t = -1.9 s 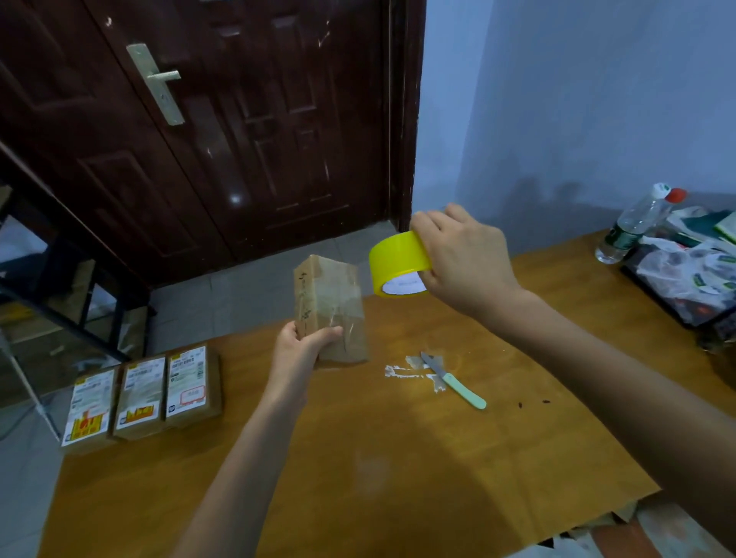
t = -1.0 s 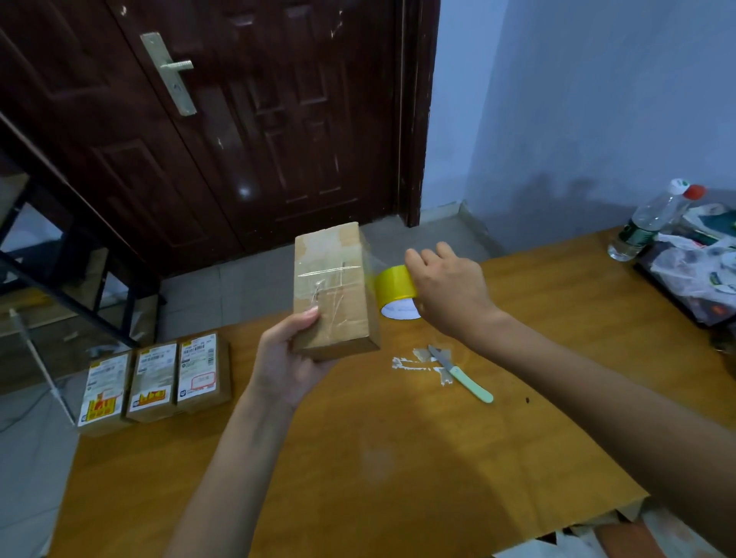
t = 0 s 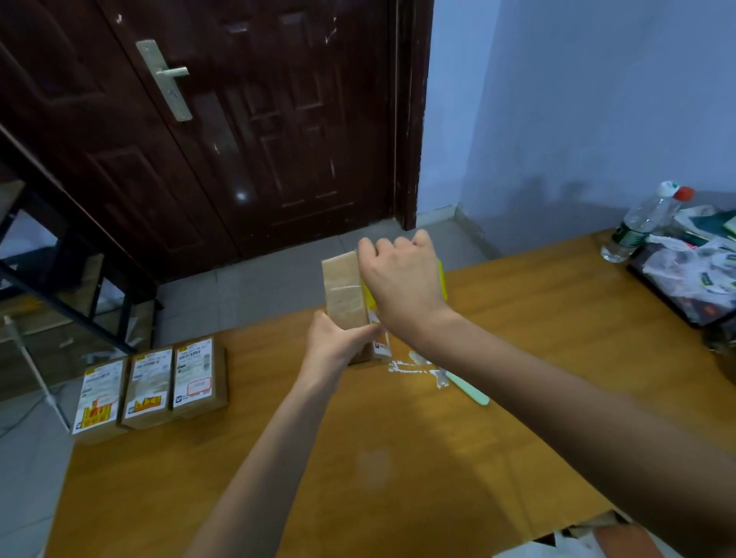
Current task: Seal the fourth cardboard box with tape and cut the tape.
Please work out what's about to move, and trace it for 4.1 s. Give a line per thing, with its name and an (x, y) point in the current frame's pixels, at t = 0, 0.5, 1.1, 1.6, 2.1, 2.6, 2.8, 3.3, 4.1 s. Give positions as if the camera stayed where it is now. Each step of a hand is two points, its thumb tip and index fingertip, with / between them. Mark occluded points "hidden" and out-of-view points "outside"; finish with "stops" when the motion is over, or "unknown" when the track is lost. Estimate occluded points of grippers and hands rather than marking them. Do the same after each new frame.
cardboard box with shipping label: (348, 301) (324, 298) (329, 300) (340, 296) (352, 305) (326, 303) (323, 286) (333, 286) (340, 349)
yellow roll of packing tape: (438, 283) (405, 264) (402, 294) (391, 314) (381, 317) (408, 273) (414, 274) (390, 286) (380, 350)
left hand: (392, 323)/(355, 319) (343, 317)/(334, 309) (336, 324)/(340, 301) (331, 323)/(359, 299) (382, 337)/(337, 312) (341, 325)/(333, 312) (327, 315)/(339, 300) (318, 309)/(353, 286) (350, 330)/(340, 340)
right hand: (391, 290)/(375, 259) (427, 257)/(424, 243) (441, 290)/(423, 279) (404, 295)/(394, 282) (384, 310)/(385, 284) (444, 265)/(432, 245) (462, 263)/(446, 253) (425, 268)/(409, 265) (399, 371)/(391, 338)

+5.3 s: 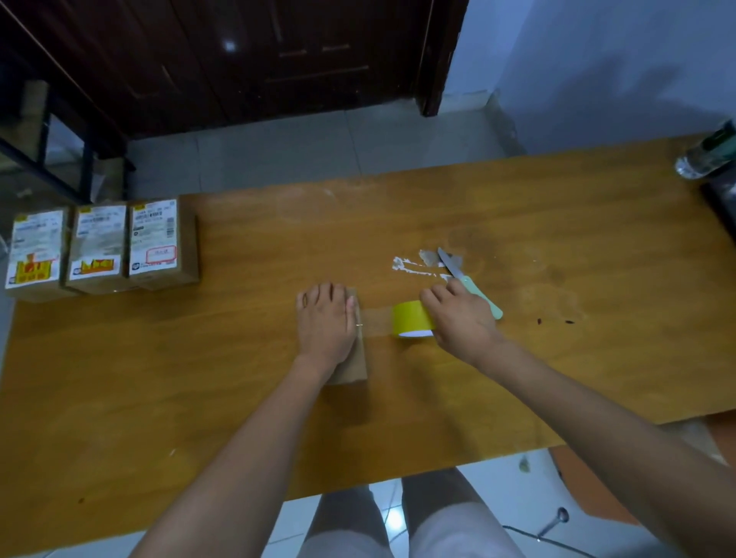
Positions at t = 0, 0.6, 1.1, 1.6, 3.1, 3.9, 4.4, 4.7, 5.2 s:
cardboard box with shipping label: (348, 343) (276, 352) (276, 353) (278, 353) (277, 354) (278, 353) (278, 352) (277, 354) (266, 360)
yellow roll of packing tape: (414, 319) (418, 317) (430, 317) (400, 319) stops
knife with pale green handle: (468, 282) (468, 282) (468, 282) (468, 282) (301, 360) (301, 355) (301, 357) (303, 356) (306, 364)
left hand: (346, 299)/(337, 301) (270, 310)/(264, 308) (271, 309)/(264, 308) (273, 310)/(266, 309) (272, 310)/(267, 306) (274, 309)/(268, 308) (273, 309)/(267, 308) (274, 309)/(268, 307) (259, 314)/(255, 312)
right hand: (454, 340)/(438, 313) (463, 322)/(440, 305) (466, 327)/(448, 304) (496, 335)/(493, 285) (297, 378)/(306, 372) (308, 392)/(319, 355) (305, 393)/(318, 360) (308, 393)/(320, 369) (306, 386)/(315, 377)

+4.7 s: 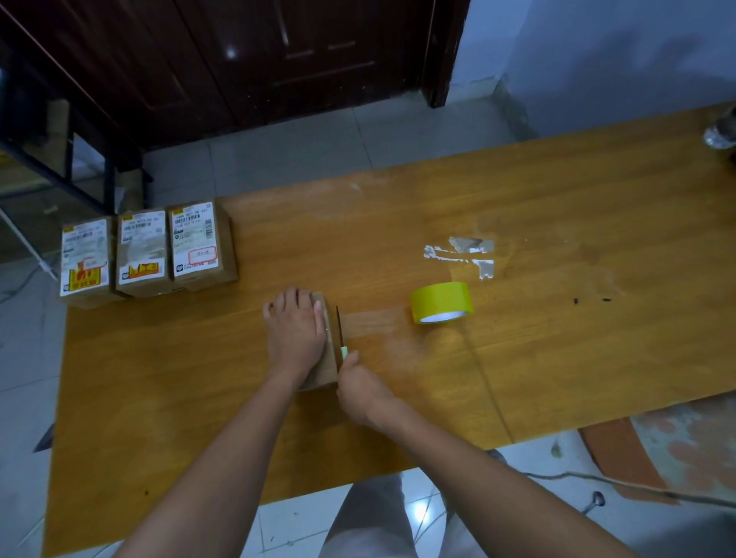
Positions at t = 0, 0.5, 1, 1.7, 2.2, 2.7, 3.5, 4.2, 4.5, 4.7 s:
cardboard box with shipping label: (320, 345) (310, 352) (299, 349) (344, 237) (418, 174) (396, 170) (388, 180) (399, 188) (393, 178) (416, 177)
knife with pale green handle: (344, 346) (349, 354) (345, 285) (389, 265) stops
left hand: (315, 302)/(307, 301) (300, 308)/(294, 307) (326, 344)/(262, 311) (362, 220)/(294, 198) (437, 126)/(354, 126) (365, 114)/(380, 151) (356, 140)/(366, 167) (358, 149)/(382, 173) (365, 152)/(360, 157) (388, 157)/(404, 155)
right hand: (352, 382)/(360, 359) (350, 376)/(357, 367) (345, 298)/(358, 290) (352, 181)/(356, 197) (461, 102)/(416, 140) (439, 109)/(398, 138) (397, 134)/(404, 135) (428, 135)/(412, 146) (400, 151)/(419, 142) (401, 159)/(411, 173)

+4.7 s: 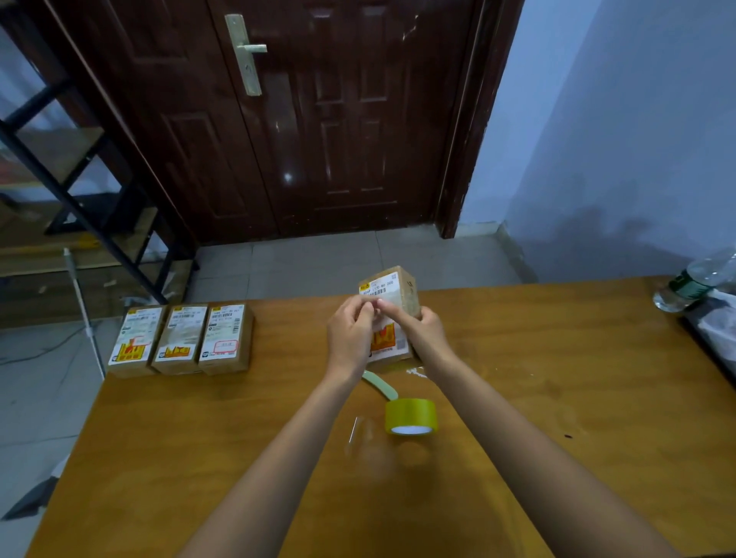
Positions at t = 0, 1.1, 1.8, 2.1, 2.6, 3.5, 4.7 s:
cardboard box with shipping label: (389, 316) (426, 310) (446, 307) (446, 313) (441, 317) (432, 315) (432, 307)
left hand: (369, 302)/(381, 302) (422, 293)/(415, 301) (435, 289)/(429, 297) (426, 293)/(434, 308) (435, 295)/(427, 306) (411, 295)/(418, 301) (422, 308)/(416, 296)
right hand: (377, 305)/(389, 310) (434, 293)/(429, 303) (458, 293)/(448, 295) (469, 296)/(453, 310) (445, 296)/(455, 305) (455, 296)/(448, 304) (450, 296)/(439, 292)

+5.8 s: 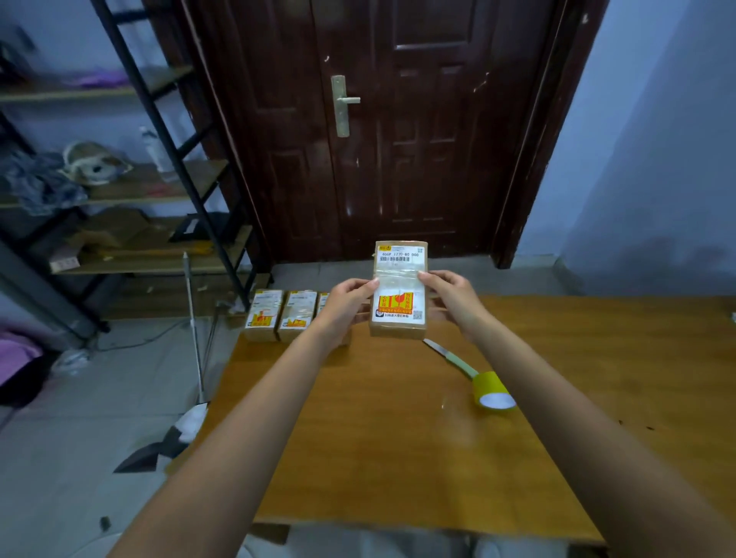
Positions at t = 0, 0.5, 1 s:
cardboard box with shipping label: (399, 288) (362, 289) (368, 292)
left hand: (378, 280)/(380, 288) (340, 282)/(343, 287) (347, 287)/(347, 294)
right hand: (419, 272)/(420, 277) (375, 278)/(385, 278) (378, 286)/(386, 284)

